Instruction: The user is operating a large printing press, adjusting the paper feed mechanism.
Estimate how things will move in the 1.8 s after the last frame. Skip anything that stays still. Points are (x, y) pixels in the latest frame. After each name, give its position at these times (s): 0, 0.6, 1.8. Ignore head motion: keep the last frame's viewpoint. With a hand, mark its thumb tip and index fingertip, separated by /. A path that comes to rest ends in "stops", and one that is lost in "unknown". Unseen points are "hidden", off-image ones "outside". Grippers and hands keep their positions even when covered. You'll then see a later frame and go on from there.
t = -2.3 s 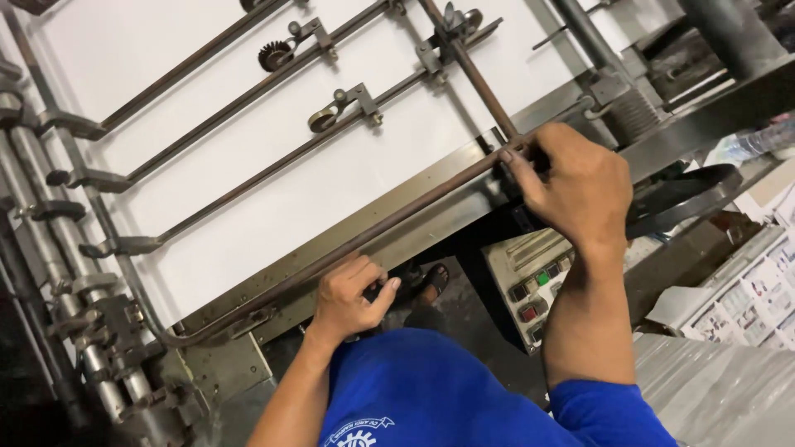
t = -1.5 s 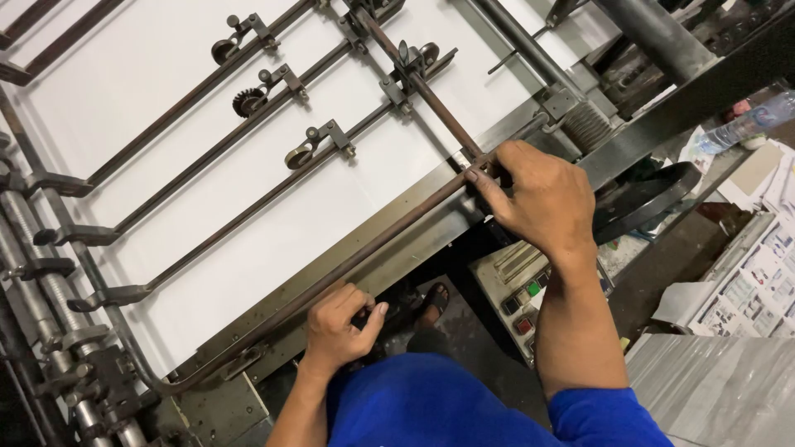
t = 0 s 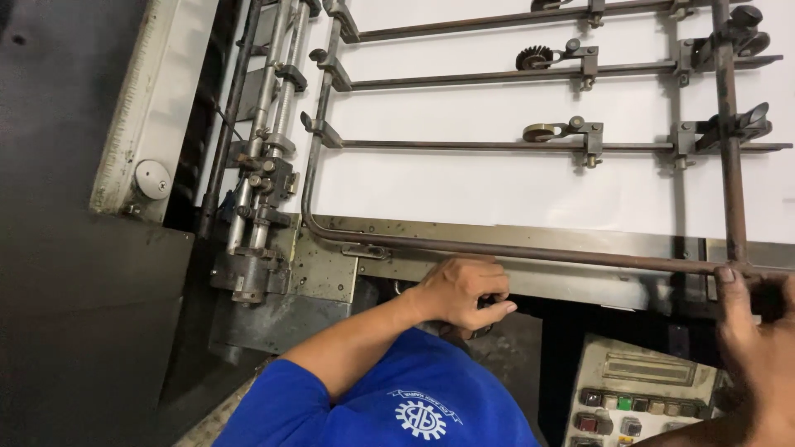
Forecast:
right hand: (728, 292)/(751, 308) (742, 287)/(743, 313) (741, 280)/(767, 291)

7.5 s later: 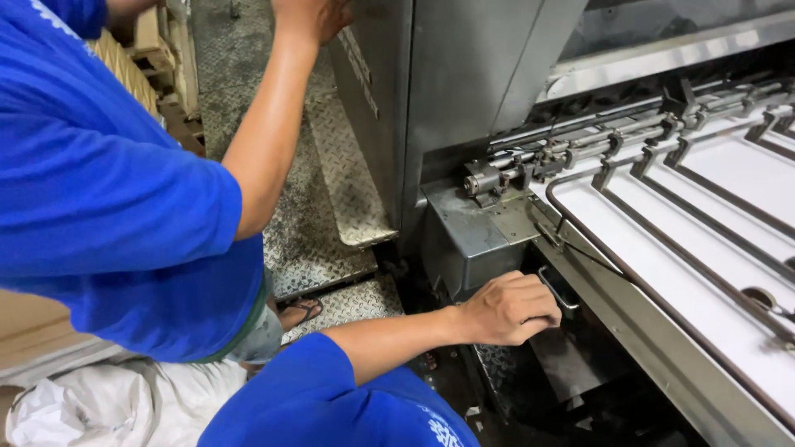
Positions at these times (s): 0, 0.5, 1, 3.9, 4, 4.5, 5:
left hand: (547, 324)/(548, 322) (535, 329)/(537, 326) (531, 305)/(534, 303) (637, 365)/(642, 340) (635, 364)/(642, 340) (602, 352)/(611, 338) (585, 360)/(598, 345)

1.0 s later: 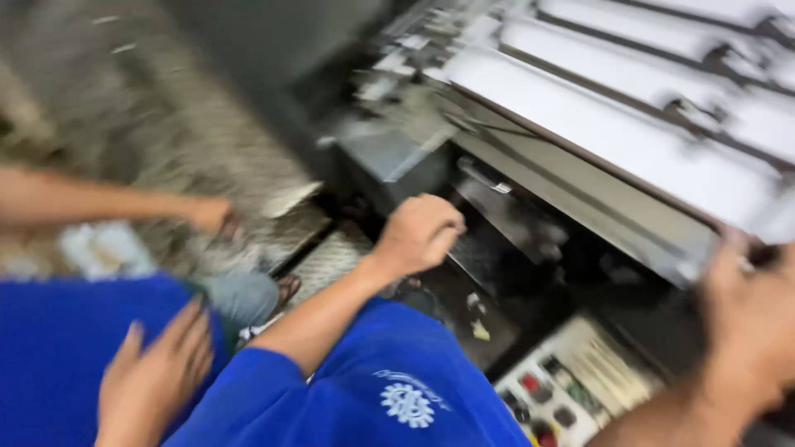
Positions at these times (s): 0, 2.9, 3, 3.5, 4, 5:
left hand: (460, 232)/(461, 229) (564, 257)/(564, 231) (563, 256)/(564, 231) (540, 250)/(546, 233) (529, 261)/(537, 244) (536, 273)/(536, 256)
right hand: (732, 266)/(761, 273) (742, 280)/(782, 303) (739, 277)/(777, 301) (783, 321)/outside (778, 329)/outside (769, 407)/(779, 418)

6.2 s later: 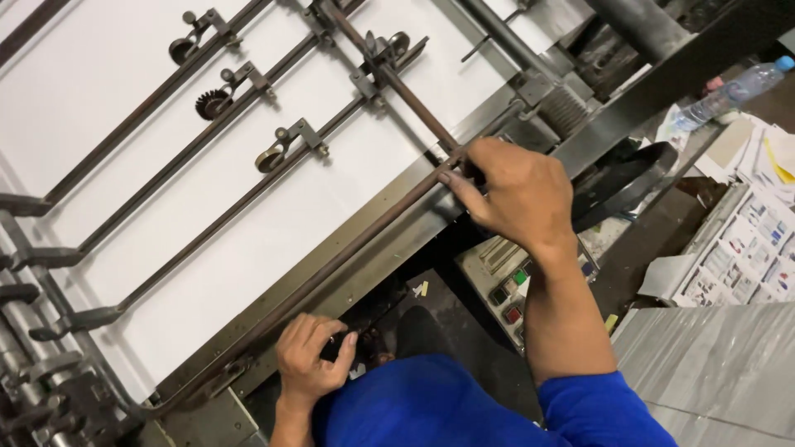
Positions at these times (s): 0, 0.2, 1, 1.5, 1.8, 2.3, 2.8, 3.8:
right hand: (444, 179)/(468, 164) (436, 184)/(465, 172) (447, 184)/(463, 169) (443, 185)/(474, 175) (443, 185)/(476, 177) (442, 183)/(470, 174) (443, 183)/(472, 173) (456, 180)/(480, 175)

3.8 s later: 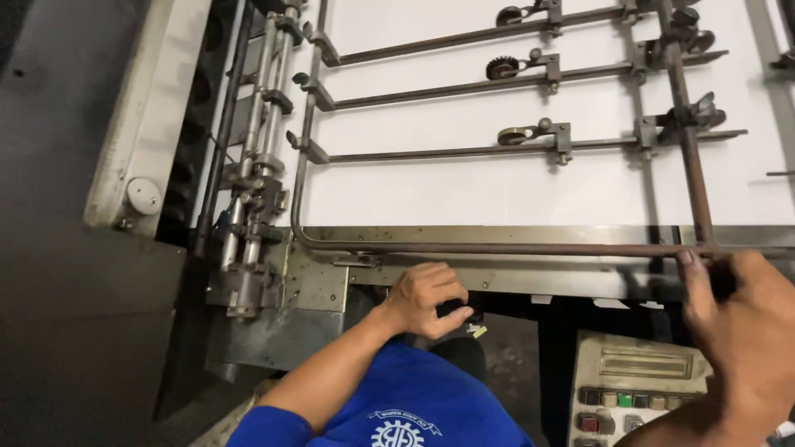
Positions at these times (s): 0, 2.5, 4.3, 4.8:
left hand: (466, 310)/(456, 298) (476, 328)/(466, 316) (471, 342)/(472, 326) (453, 337)/(444, 324)

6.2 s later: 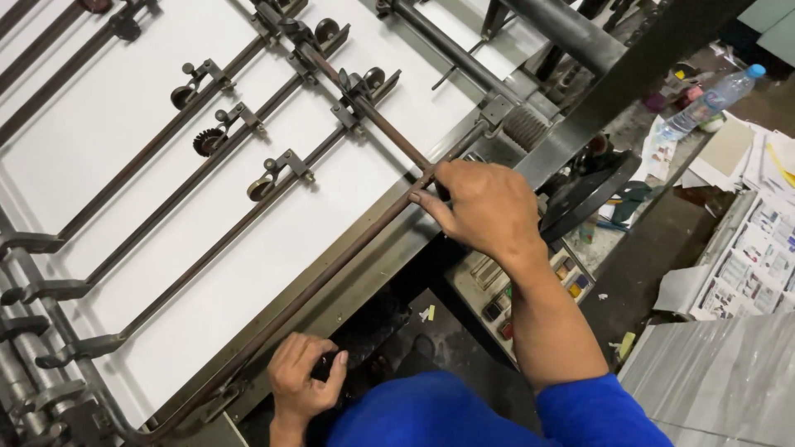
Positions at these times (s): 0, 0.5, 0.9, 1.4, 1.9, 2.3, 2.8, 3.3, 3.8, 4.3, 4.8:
left hand: (341, 350)/(332, 348) (342, 355)/(330, 355) (344, 362)/(328, 361) (344, 369)/(327, 368) (349, 376)/(334, 375) (344, 365)/(329, 365) (343, 355)/(332, 354) (342, 358)/(331, 358) (348, 361)/(334, 361) (352, 370)/(336, 368) (357, 371)/(341, 371)
right hand: (414, 198)/(446, 189) (412, 201)/(435, 187) (426, 198)/(455, 187) (448, 191)/(480, 187) (483, 182)/(484, 184) (433, 202)/(461, 189) (418, 206)/(447, 191) (419, 209)/(441, 196) (424, 203)/(453, 190) (456, 202)/(488, 199) (466, 197)/(484, 194)

